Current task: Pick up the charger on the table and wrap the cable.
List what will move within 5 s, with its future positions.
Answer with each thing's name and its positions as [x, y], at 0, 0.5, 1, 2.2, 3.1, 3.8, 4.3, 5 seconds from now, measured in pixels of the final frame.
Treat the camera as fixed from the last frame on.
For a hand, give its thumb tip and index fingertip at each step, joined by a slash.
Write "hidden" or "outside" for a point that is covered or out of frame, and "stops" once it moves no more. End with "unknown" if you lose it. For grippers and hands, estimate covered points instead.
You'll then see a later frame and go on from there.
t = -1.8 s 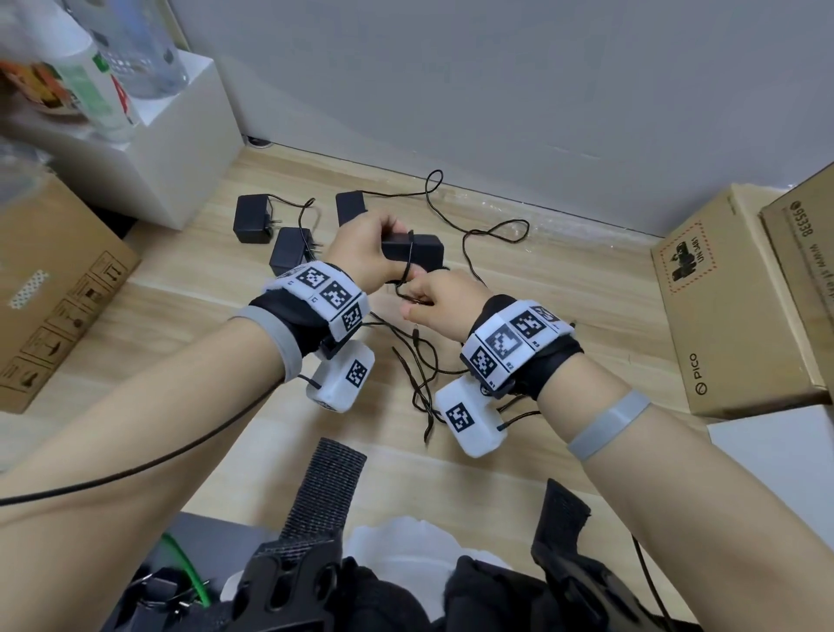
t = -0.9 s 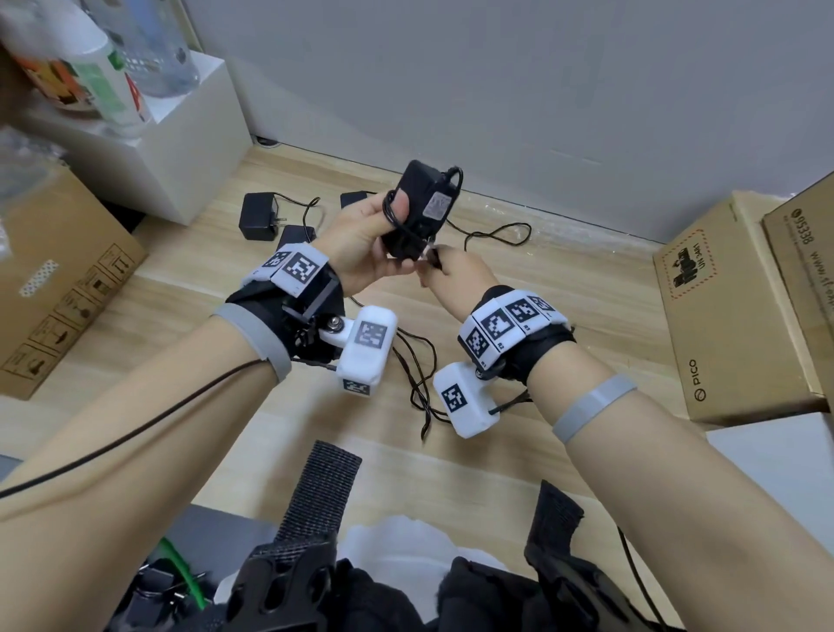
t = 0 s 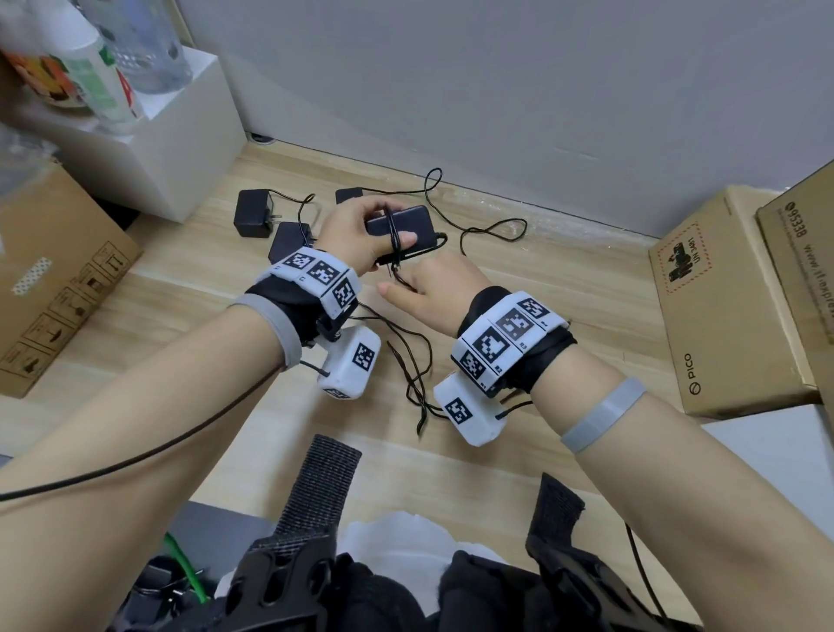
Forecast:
black charger with cable: [403, 232] [429, 284] [417, 201] [425, 205] [408, 228] [422, 224] [425, 229] [423, 243]
left hand: [412, 235]/[407, 209] [432, 298]/[448, 256] [418, 204]/[409, 196] [433, 208]/[423, 187] [417, 227]/[408, 194] [429, 234]/[422, 200] [430, 232]/[409, 219] [420, 239]/[422, 221]
right hand: [380, 278]/[422, 301] [425, 239]/[441, 257] [426, 265]/[418, 287] [430, 262]/[417, 266] [414, 259]/[411, 262] [430, 237]/[439, 228] [436, 230]/[429, 229] [432, 257]/[428, 229]

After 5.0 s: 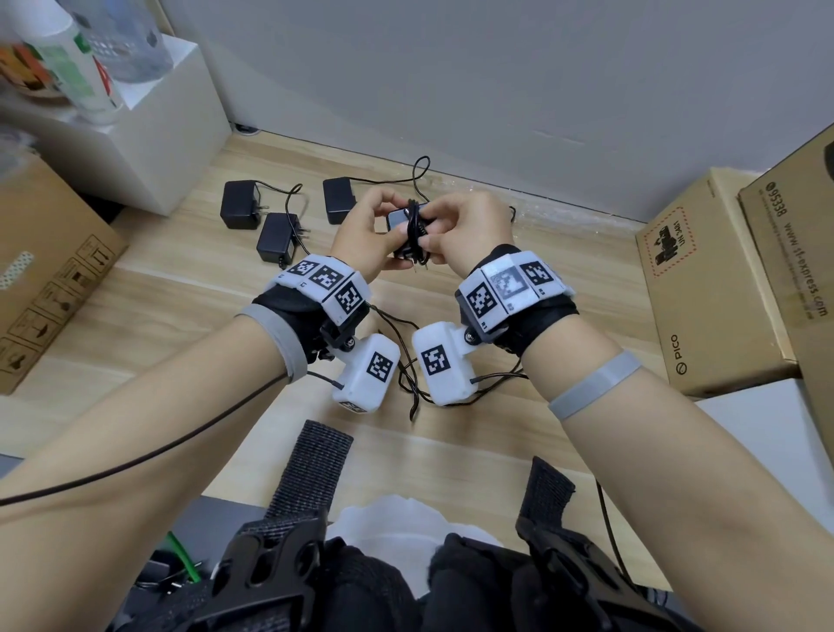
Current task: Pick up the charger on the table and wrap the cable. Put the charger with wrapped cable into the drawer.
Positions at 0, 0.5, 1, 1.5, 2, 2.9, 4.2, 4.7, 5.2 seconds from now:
black charger with cable: [410, 228] [415, 228] [426, 246] [435, 276] [443, 258] [331, 337] [227, 609] [241, 580] [234, 609]
left hand: [407, 224]/[408, 206] [411, 224]/[413, 206] [405, 238]/[408, 227] [428, 239]/[417, 225] [394, 209]/[393, 203] [326, 347]/[318, 313] outside/[204, 616] [185, 621]/[188, 581] [177, 623]/[187, 593]
right hand: [420, 241]/[415, 215] [428, 236]/[434, 224] [439, 212]/[442, 214] [410, 233]/[421, 252] [420, 241]/[434, 243] [320, 320]/[324, 313] [232, 593]/[233, 574] [241, 563]/[239, 549] [233, 583]/[238, 566]

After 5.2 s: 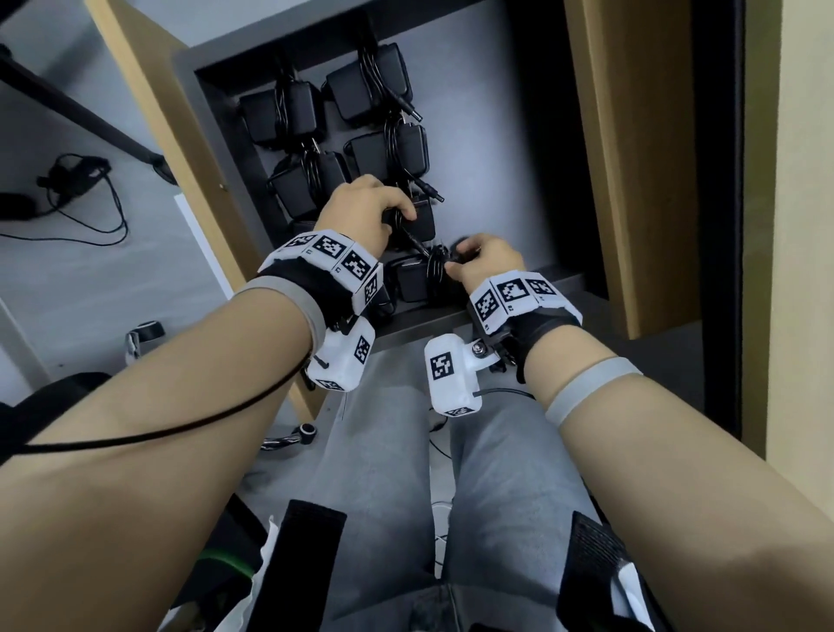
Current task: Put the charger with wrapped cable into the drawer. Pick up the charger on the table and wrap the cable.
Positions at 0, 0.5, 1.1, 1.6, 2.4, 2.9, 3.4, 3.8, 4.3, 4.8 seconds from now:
left hand: [382, 225]/[409, 211] [468, 154]/[492, 144] unknown
right hand: [447, 261]/[456, 249] [464, 183]/[459, 172] outside outside unknown

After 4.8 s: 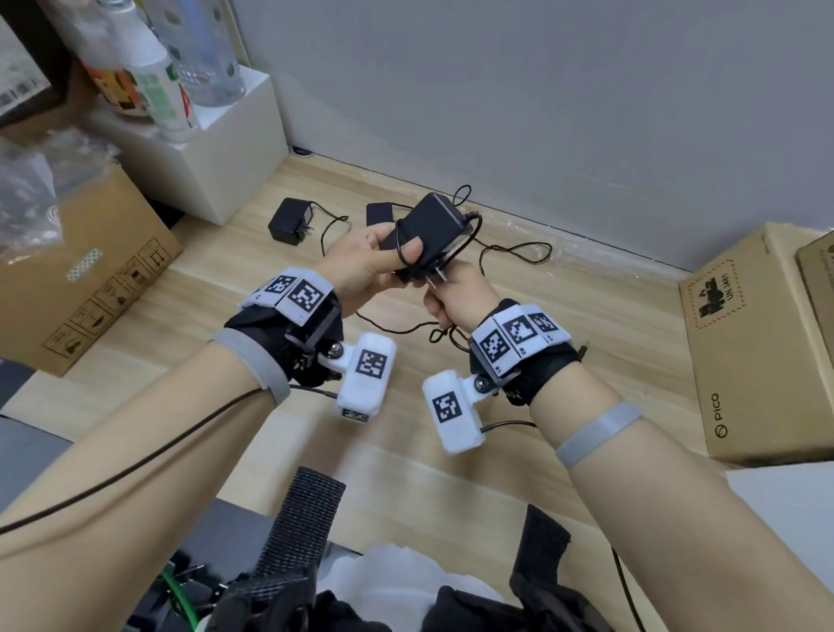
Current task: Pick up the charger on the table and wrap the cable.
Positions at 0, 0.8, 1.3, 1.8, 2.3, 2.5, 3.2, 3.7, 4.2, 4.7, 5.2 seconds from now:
black charger with cable: [427, 235] [409, 255] [387, 217] [405, 222] [404, 254] [387, 289] [408, 251] [398, 231] [385, 294] [403, 307] [410, 247]
left hand: [438, 249]/[429, 246] [420, 259]/[394, 249] [394, 217]/[390, 216] [410, 226]/[403, 219] [404, 273]/[389, 247] [383, 307]/[379, 274] [399, 262]/[414, 243] [402, 234]/[390, 231] [389, 311]/[381, 280] [404, 320]/[413, 287] [409, 253]/[402, 250]
right hand: [432, 277]/[420, 289] [416, 327]/[403, 327] [416, 365]/[430, 331] [407, 293]/[397, 283] [392, 272]/[400, 314] [407, 253]/[425, 285] [424, 258]/[425, 285] [404, 289]/[392, 305] [403, 282]/[395, 299] [434, 276]/[426, 296] [408, 295]/[406, 322]

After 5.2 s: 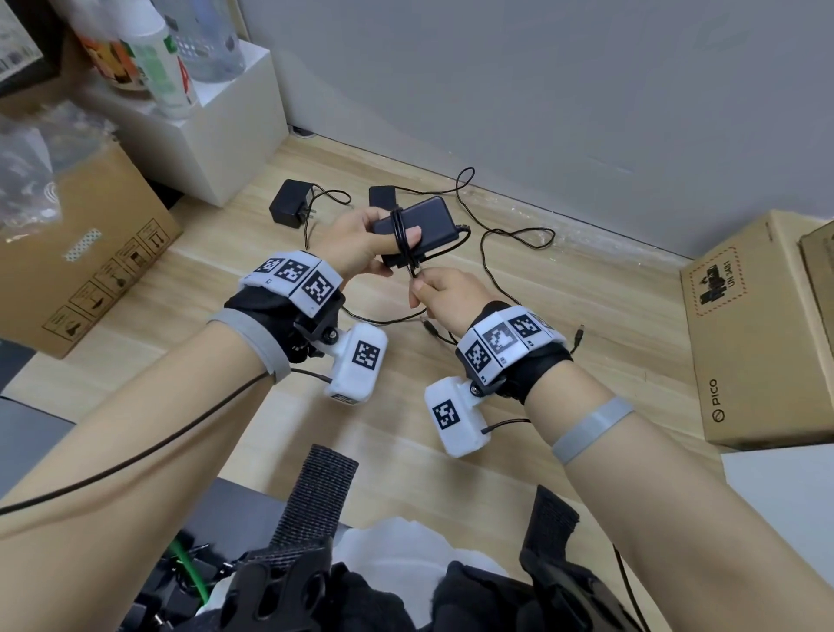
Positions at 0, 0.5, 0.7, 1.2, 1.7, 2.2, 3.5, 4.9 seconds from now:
black charger with cable: [417, 229] [402, 283] [414, 297] [413, 226] [404, 252] [399, 257] [410, 250] [412, 257]
left hand: [416, 236]/[409, 233] [407, 295]/[399, 269] [415, 309]/[412, 283] [412, 243]/[408, 224] [409, 262]/[391, 234] [405, 258]/[404, 218] [405, 256]/[407, 216] [405, 247]/[394, 232]
right hand: [414, 279]/[413, 305] [401, 284]/[416, 291] [409, 278]/[419, 273] [419, 288]/[400, 283] [411, 292]/[403, 296] [416, 246]/[410, 244] [421, 248]/[413, 238] [438, 232]/[425, 231]

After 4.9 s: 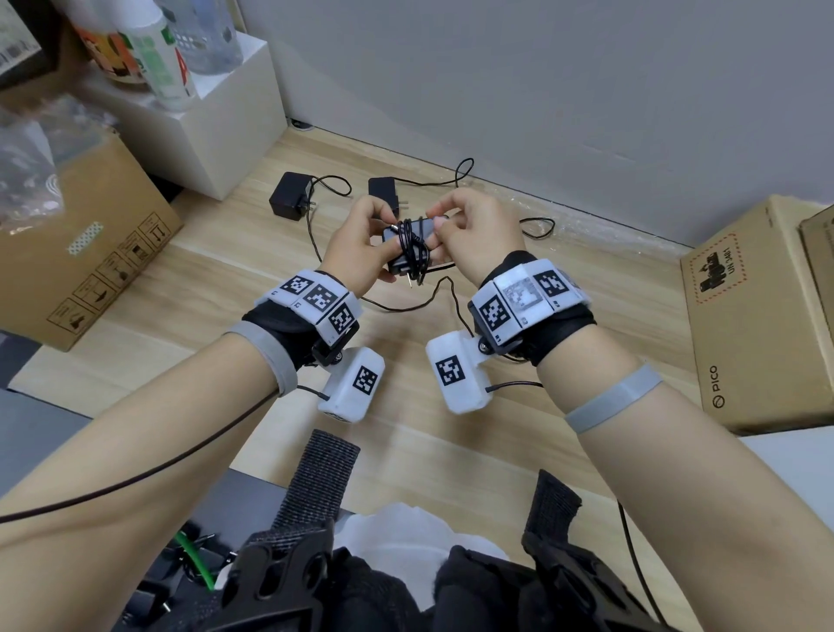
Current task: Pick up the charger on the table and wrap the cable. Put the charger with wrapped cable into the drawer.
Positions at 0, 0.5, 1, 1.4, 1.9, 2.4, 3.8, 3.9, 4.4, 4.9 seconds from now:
black charger with cable: [412, 245] [434, 275] [437, 288] [412, 297] [297, 353] [113, 536] hidden hidden hidden hidden
left hand: [405, 235]/[394, 220] [417, 260]/[419, 245] [406, 249]/[402, 238] [392, 242]/[384, 241] [295, 363]/[274, 339] [112, 548]/[94, 532] [41, 560]/[62, 536] [39, 520]/[60, 498] [316, 258]/[328, 250] [390, 202]/[380, 198]
right hand: [437, 220]/[425, 218] [398, 236]/[406, 239] [410, 271]/[410, 274] [395, 275]/[403, 282] [293, 335]/[305, 337] [131, 532]/[129, 525] [120, 521]/[122, 515] [111, 501]/[88, 510] [357, 267]/[344, 262] [402, 208]/[414, 185]

